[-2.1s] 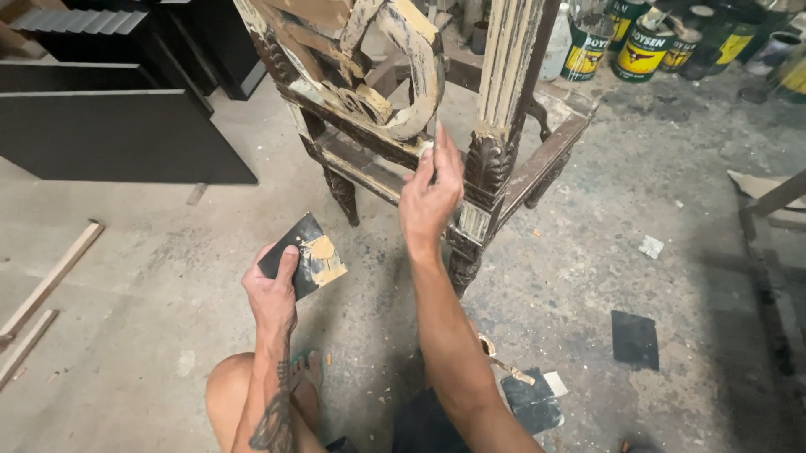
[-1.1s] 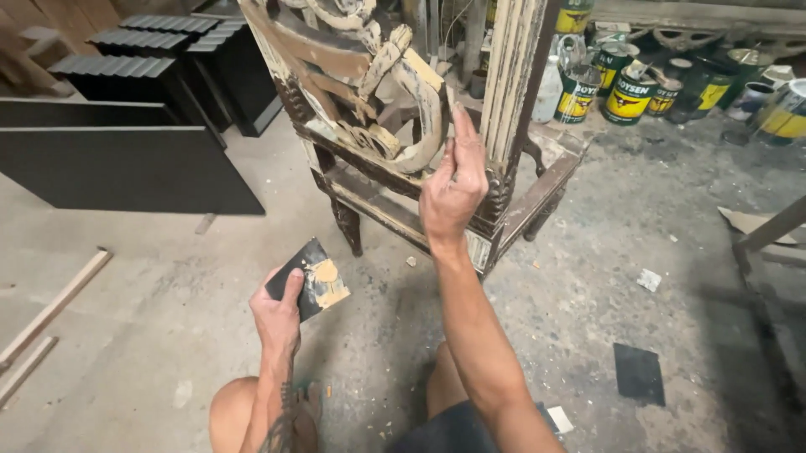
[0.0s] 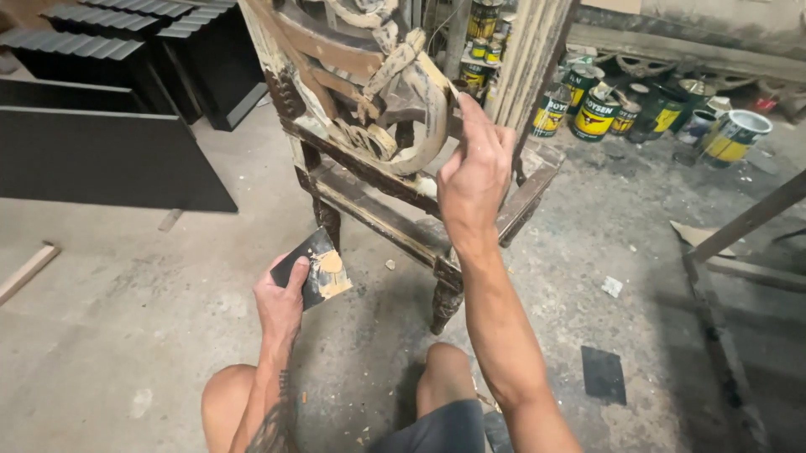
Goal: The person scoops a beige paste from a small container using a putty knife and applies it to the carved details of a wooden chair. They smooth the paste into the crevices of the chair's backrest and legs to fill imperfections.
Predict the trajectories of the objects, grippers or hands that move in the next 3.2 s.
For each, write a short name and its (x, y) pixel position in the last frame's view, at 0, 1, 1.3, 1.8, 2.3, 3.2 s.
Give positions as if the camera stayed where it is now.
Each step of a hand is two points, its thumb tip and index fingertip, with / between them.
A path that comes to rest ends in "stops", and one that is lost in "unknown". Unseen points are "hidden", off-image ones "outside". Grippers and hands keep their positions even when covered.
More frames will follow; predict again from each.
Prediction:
small black putty knife: (457, 101) (443, 118) (456, 95) (454, 133) (447, 130) (464, 140)
right hand: (472, 137)/(457, 97) (457, 165)/(442, 119) (484, 128)/(457, 93) (474, 172)/(458, 141) (460, 171)/(449, 136) (479, 190)/(471, 142)

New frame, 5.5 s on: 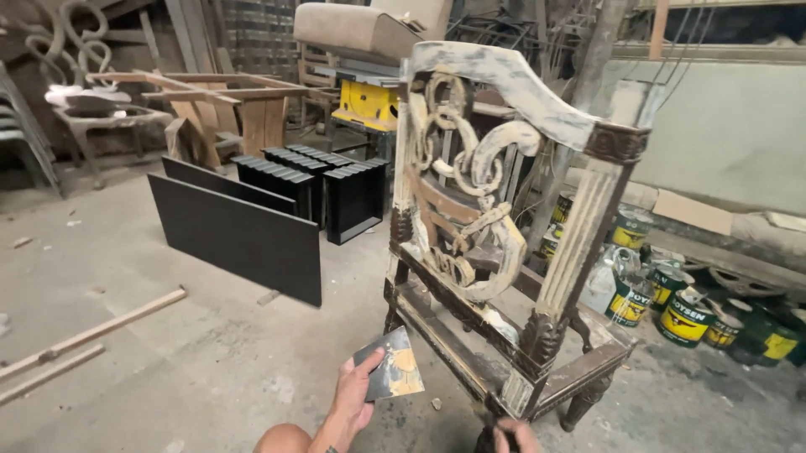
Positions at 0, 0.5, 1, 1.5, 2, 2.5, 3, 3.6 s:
dark square putty plate with beige paste: (390, 365) (397, 288) (383, 248) (327, 248) (396, 171) (415, 119) (406, 193) (416, 249)
small black putty knife: (509, 437) (669, 299) (615, 281) (559, 262) (501, 242) (454, 155) (498, 125) (480, 130)
left hand: (382, 349)/(381, 349) (392, 271)/(398, 271) (382, 232)/(394, 242) (326, 235)/(338, 250) (388, 156)/(392, 167) (406, 112)/(412, 118) (390, 173)/(386, 189) (408, 234)/(410, 239)
right hand: (497, 428)/(497, 427) (674, 308)/(666, 307) (639, 259)/(639, 260) (675, 302)/(674, 316) (506, 251)/(501, 238) (471, 163)/(452, 156) (502, 144)/(495, 111) (488, 161)/(481, 125)

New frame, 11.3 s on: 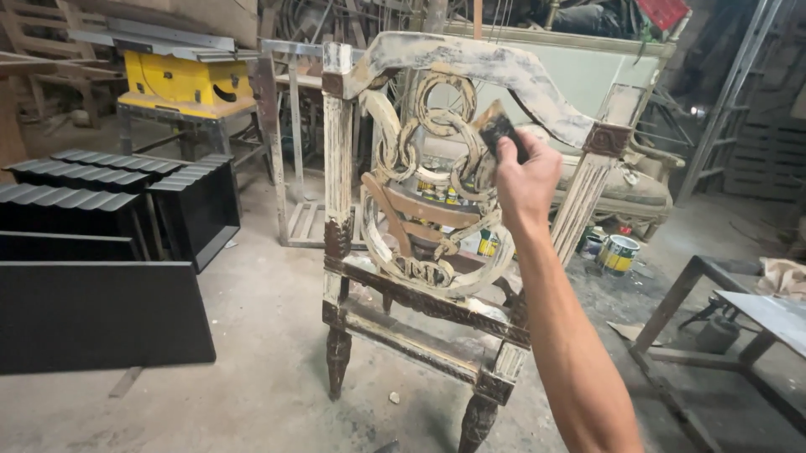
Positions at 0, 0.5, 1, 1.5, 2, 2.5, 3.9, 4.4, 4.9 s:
dark square putty plate with beige paste: hidden hidden hidden (425, 410) (429, 389) (423, 260) (430, 226) (426, 238) (418, 237)
small black putty knife: (499, 130) (513, 150) (499, 368) (534, 391) (536, 372) (556, 314) (488, 310) (496, 285) (512, 170)
right hand: (499, 144)/(491, 133) (516, 157)/(511, 147) (502, 380)/(497, 379) (537, 401)/(533, 401) (540, 381)/(539, 383) (558, 321)/(555, 313) (496, 325)/(488, 310) (496, 302)/(500, 278) (517, 183)/(512, 169)

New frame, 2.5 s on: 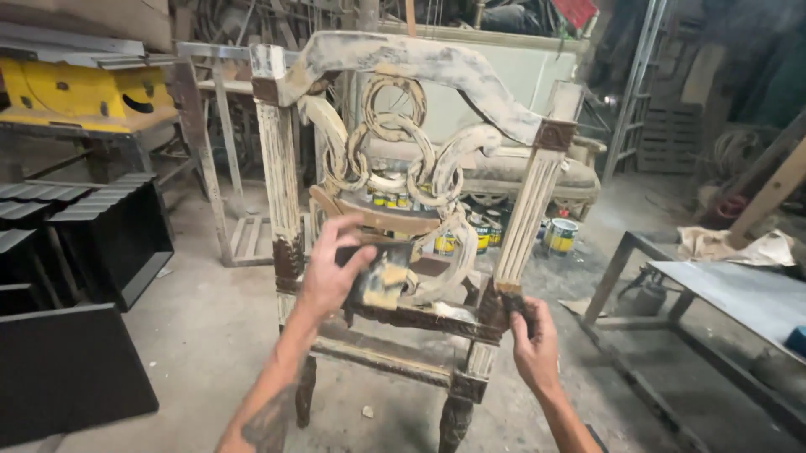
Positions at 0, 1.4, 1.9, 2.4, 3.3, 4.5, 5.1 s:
dark square putty plate with beige paste: (379, 272) (382, 234) (379, 246) (371, 246) (385, 237) (394, 221) hidden
small black putty knife: (514, 306) (449, 310) (454, 285) (459, 171) (444, 110) (478, 114) (461, 112)
left hand: (373, 250)/(362, 220) (398, 212)/(360, 222) (401, 231)/(378, 237) (388, 231)/(375, 239) (391, 225)/(388, 233) stops
right hand: (517, 312)/(513, 305) (458, 324)/(448, 310) (457, 302)/(458, 277) (466, 185)/(459, 170) (450, 108)/(448, 105) (474, 122)/(485, 128) (453, 114)/(475, 123)

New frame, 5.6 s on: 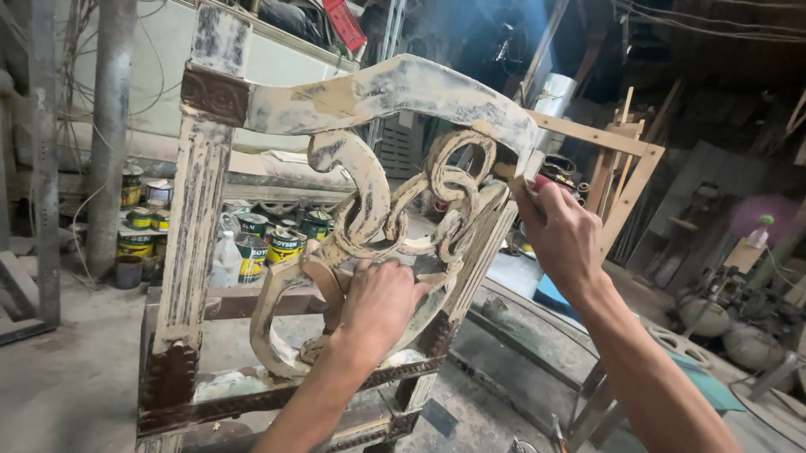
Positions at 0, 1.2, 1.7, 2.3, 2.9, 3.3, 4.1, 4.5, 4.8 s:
small black putty knife: (523, 194) (507, 175) (525, 190) (528, 192) (524, 190) (544, 227) (541, 198) (532, 179) (552, 199)
right hand: (509, 193)/(533, 210) (510, 182)/(527, 190) (520, 193)/(547, 196) (511, 193)/(539, 204) (517, 192)/(532, 195) (547, 228)/(557, 238) (533, 197)/(546, 199) (516, 181)/(536, 189) (544, 200)/(557, 209)

